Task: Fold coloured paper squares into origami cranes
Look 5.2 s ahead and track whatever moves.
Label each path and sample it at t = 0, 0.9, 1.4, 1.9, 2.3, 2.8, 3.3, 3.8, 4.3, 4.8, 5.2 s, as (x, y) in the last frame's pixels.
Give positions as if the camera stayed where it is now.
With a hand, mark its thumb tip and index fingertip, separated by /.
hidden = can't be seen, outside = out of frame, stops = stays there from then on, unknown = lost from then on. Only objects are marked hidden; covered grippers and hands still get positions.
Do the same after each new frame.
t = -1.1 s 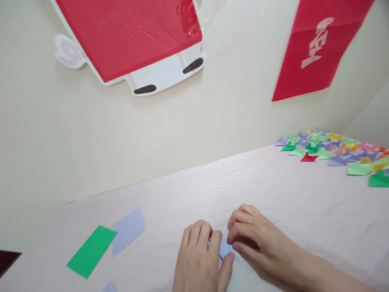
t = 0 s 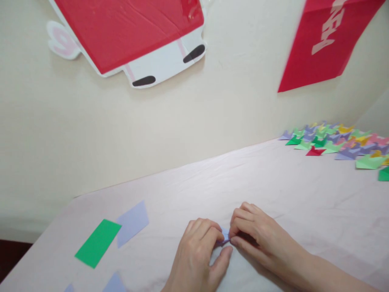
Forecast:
lavender folded origami paper: (226, 237) (226, 238) (227, 236) (226, 237) (225, 237) (224, 236) (225, 236) (222, 236) (226, 237) (229, 245) (230, 249)
left hand: (224, 244)/(227, 247) (218, 235)/(221, 240) (217, 234)/(222, 239) (217, 234)/(221, 239) (215, 235)/(223, 234) (216, 238)/(222, 234) (215, 240)/(223, 236) (216, 244)/(222, 234) (215, 239)/(224, 238) (224, 237)/(225, 243) (227, 248)/(228, 245)
right hand: (233, 234)/(236, 245) (232, 230)/(234, 239) (230, 230)/(229, 238) (230, 232)/(230, 240) (234, 230)/(230, 238) (229, 236)/(227, 237) (243, 235)/(226, 233) (236, 234)/(225, 234) (235, 243)/(229, 241) (231, 245)/(234, 250) (232, 252)/(238, 253)

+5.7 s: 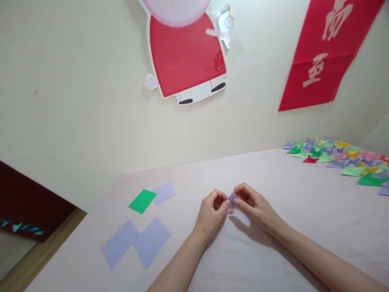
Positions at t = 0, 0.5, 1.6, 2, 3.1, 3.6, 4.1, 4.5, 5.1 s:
lavender folded origami paper: (232, 200) (232, 202) (230, 211) (232, 210) (232, 206) (232, 205) (231, 208) (230, 208) (226, 208)
left hand: (230, 201)/(228, 204) (231, 204)/(230, 208) (222, 212)/(230, 210) (227, 207)/(229, 209) (227, 201)/(228, 205) (228, 202)/(229, 205) (228, 203)/(228, 205) (228, 201)/(229, 202) (224, 198)/(228, 198)
right hand: (233, 197)/(235, 199) (233, 202)/(237, 205) (236, 208)/(235, 213) (238, 206)/(237, 210) (233, 199)/(233, 205) (233, 199)/(232, 204) (233, 201)/(233, 204) (232, 204)/(231, 204) (227, 201)/(230, 203)

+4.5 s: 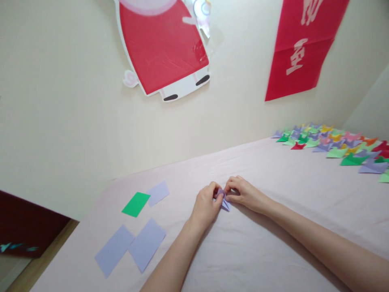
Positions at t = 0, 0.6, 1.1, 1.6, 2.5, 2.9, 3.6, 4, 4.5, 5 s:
lavender folded origami paper: (224, 200) (220, 201) (221, 201) (220, 201) (220, 190) stops
left hand: (221, 194)/(222, 195) (217, 192)/(221, 191) (220, 189)/(221, 188) (218, 189)/(220, 194) (226, 195)/(226, 185) (228, 195)/(231, 190) (224, 183)/(226, 191) (220, 183)/(222, 191) stops
right hand: (225, 196)/(225, 197) (221, 194)/(224, 196) (222, 193)/(224, 195) (222, 194)/(224, 196) (222, 188)/(218, 188) (223, 187)/(221, 191) (222, 184)/(222, 185) (223, 181)/(228, 188) (222, 181)/(226, 186) (228, 173)/(234, 185)

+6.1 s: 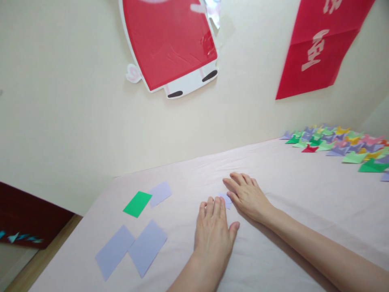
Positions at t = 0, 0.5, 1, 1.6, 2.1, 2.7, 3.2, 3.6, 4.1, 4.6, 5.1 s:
lavender folded origami paper: (226, 200) (226, 200) (229, 211) (231, 215) (228, 214) (228, 213) (231, 208) (229, 201) stops
left hand: (235, 220)/(225, 199) (229, 220)/(223, 200) (220, 206)/(221, 195) (221, 223)/(235, 216) (225, 222)/(233, 220) (225, 216)/(229, 217) (225, 203)/(228, 207) (225, 198)/(226, 198) (225, 195)/(226, 198) (224, 191)/(224, 197) (226, 191)/(226, 195)
right hand: (230, 191)/(224, 182) (239, 189)/(226, 184) (226, 194)/(222, 195) (242, 215)/(232, 213) (232, 220)/(232, 223) (233, 210)/(234, 215) (234, 200)/(235, 206) (229, 193)/(229, 198) (227, 194)/(230, 196) stops

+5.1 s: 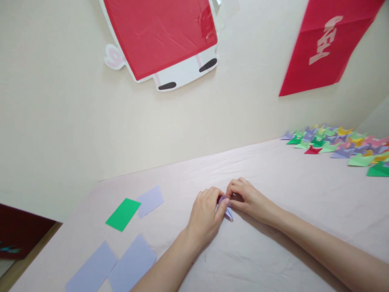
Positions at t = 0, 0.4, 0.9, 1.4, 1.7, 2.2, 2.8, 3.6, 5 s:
lavender folded origami paper: (227, 209) (226, 209) (226, 207) (226, 210) (226, 210) (227, 209) (229, 196) (223, 195) (228, 198)
left hand: (226, 199)/(226, 203) (224, 195)/(225, 204) (221, 195)/(225, 201) (223, 195)/(226, 203) (224, 196)/(227, 202) (225, 196)/(227, 201) (236, 197)/(237, 195) (226, 205)/(227, 194) (235, 220)/(227, 200)
right hand: (225, 201)/(228, 203) (224, 202)/(230, 205) (225, 200)/(230, 205) (225, 202)/(231, 205) (228, 206)/(230, 204) (228, 212)/(229, 204) (230, 193)/(226, 191) (227, 194)/(225, 194) (229, 189)/(228, 194)

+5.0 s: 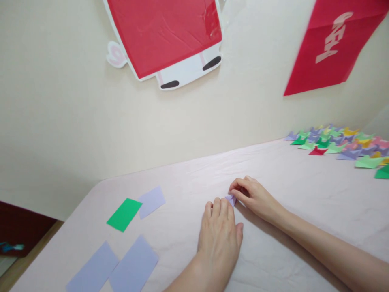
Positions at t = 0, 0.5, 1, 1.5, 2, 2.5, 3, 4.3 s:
left hand: (238, 222)/(230, 201) (240, 220)/(231, 198) (242, 222)/(231, 198) (244, 222)/(232, 197) (243, 221)/(232, 199) (240, 227)/(226, 204) (234, 229)/(222, 206) (232, 211)/(222, 190)
right hand: (232, 190)/(231, 195) (231, 192)/(232, 195) (236, 191)/(233, 196) (232, 190)/(228, 186) (230, 190)/(228, 180) (233, 190)/(223, 179) (240, 187)/(230, 176) (243, 188)/(229, 181)

